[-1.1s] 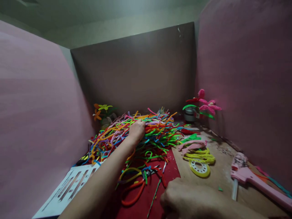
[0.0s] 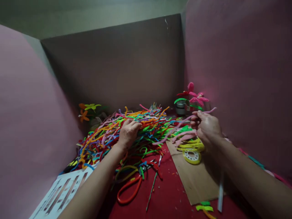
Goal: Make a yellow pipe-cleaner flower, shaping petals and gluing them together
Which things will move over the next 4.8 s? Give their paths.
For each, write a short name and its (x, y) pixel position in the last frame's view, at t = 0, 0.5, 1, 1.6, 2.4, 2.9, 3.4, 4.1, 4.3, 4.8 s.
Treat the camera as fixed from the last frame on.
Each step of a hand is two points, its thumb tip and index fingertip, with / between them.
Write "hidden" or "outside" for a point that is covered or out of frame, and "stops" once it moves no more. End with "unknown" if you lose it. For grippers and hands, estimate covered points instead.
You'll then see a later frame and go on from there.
pink pipe cleaner: (183, 122) (185, 138) (179, 142) (183, 139) (165, 143) (163, 153) (152, 165) (159, 167) (160, 168) (166, 170)
short pale pink pipe cleaner: hidden hidden hidden hidden hidden hidden (139, 148) (120, 139) (123, 136) (93, 113)
left hand: (141, 127)/(143, 128) (165, 143)/(164, 143) (154, 146)/(155, 148) (159, 156)/(162, 148) (147, 166)/(148, 165) (128, 144)/(128, 146) (131, 150)/(131, 154) (121, 131)/(123, 132) (123, 131)/(124, 132) (95, 113)/(96, 113)
right hand: (196, 114)/(193, 114) (190, 128)/(190, 127) (192, 126)/(192, 128) (196, 124)/(195, 126) unknown

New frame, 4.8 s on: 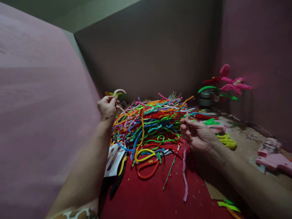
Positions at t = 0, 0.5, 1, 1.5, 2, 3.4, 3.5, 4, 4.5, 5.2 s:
pink pipe cleaner: (184, 158) (184, 159) (185, 159) (183, 163) (181, 159) (188, 138) (187, 138) (191, 139) (188, 142) (184, 148)
pale pink pipe cleaner: hidden hidden hidden hidden (186, 126) (190, 133) (190, 134) (193, 135) (191, 134) (186, 145)
left hand: (118, 99)/(118, 99) (158, 139)/(160, 141) (154, 134)/(157, 135) (161, 129)/(161, 130) (171, 130)/(172, 125) (182, 157)/(187, 148) (182, 157)/(188, 148) (189, 157)/(190, 164) (181, 165)/(178, 174) (176, 168)/(172, 177)
right hand: (185, 122)/(183, 122) (186, 123)/(184, 123) (186, 124)/(184, 124) (178, 131)/(176, 128) (175, 124)/(175, 128) (202, 112)/(203, 112) (202, 112)/(203, 113) (198, 114)/(197, 116) (192, 119)/(190, 117) (191, 120)/(189, 118)

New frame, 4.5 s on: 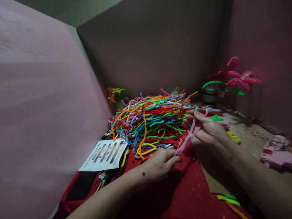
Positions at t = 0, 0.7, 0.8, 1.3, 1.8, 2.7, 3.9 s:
pink pipe cleaner: (189, 137) (184, 143) (184, 144) (181, 144) (178, 151) stops
pale pink pipe cleaner: (192, 129) (187, 140) (187, 140) (180, 150) (181, 152) (182, 149) (169, 134)
left hand: (181, 158)/(178, 167) (176, 161)/(172, 170) (170, 151)/(170, 158) (162, 132)/(163, 132) (161, 126)/(161, 128) (160, 119)/(160, 120) (171, 123)/(171, 125)
right hand: (194, 114)/(192, 112) (193, 115)/(191, 114) (194, 115)/(192, 114) (192, 118)/(192, 118) (184, 122)/(183, 121) stops

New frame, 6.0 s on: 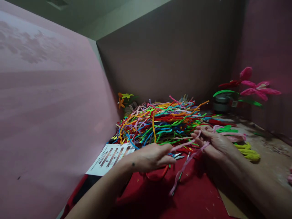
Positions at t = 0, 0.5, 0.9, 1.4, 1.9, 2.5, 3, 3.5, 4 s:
pink pipe cleaner: (189, 159) (187, 162) (189, 160) (188, 161) (188, 162) (192, 158) (196, 153) (194, 156) hidden
pale pink pipe cleaner: (187, 144) (183, 154) (183, 155) (182, 157) (183, 157) (186, 155) (188, 152) (185, 156) hidden
light pink pipe cleaner: hidden hidden (143, 106) (156, 110) (155, 110) (139, 106) (144, 101) (140, 96) (129, 80)
right hand: (199, 130)/(199, 128) (197, 131)/(197, 128) (196, 131)/(196, 128) (195, 132)/(194, 129) (194, 134)/(196, 131) (193, 134)/(193, 130) stops

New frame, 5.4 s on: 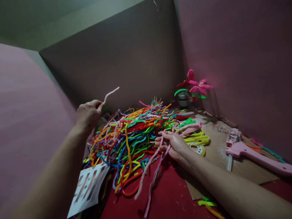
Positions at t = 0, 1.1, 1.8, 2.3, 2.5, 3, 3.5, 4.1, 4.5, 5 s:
pink pipe cleaner: (158, 168) (162, 160) (162, 160) (161, 161) (162, 162) (161, 162) (161, 161) (163, 162) (162, 161) (161, 163)
pile of multicolored pipe cleaners: (132, 134) (132, 134) (132, 134) (132, 134) (132, 134) (132, 134) (132, 134) (136, 123) (135, 123) (136, 125)

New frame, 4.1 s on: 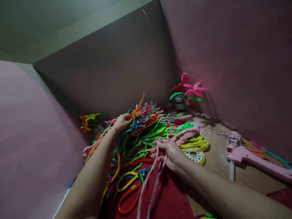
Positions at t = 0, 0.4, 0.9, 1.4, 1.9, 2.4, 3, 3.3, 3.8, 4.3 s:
pink pipe cleaner: (161, 173) (160, 172) (159, 174) (159, 176) (160, 177) (160, 179) (160, 177) (160, 176) (162, 172) (163, 167)
pale pink pipe cleaner: (148, 176) (147, 177) (146, 179) (146, 180) (148, 179) (148, 183) (146, 179) (144, 177) (152, 166) (152, 168)
pile of multicolored pipe cleaners: (132, 131) (132, 130) (133, 133) (133, 132) (134, 132) (134, 133) (133, 133) (126, 134) stops
left hand: (133, 123)/(135, 119) (132, 123)/(133, 119) (133, 125)/(135, 122) (135, 124)/(135, 120) (135, 124)/(136, 119) (134, 124)/(134, 120) (133, 125)/(135, 119) (162, 113)/(163, 112) (171, 116)/(170, 112) unknown

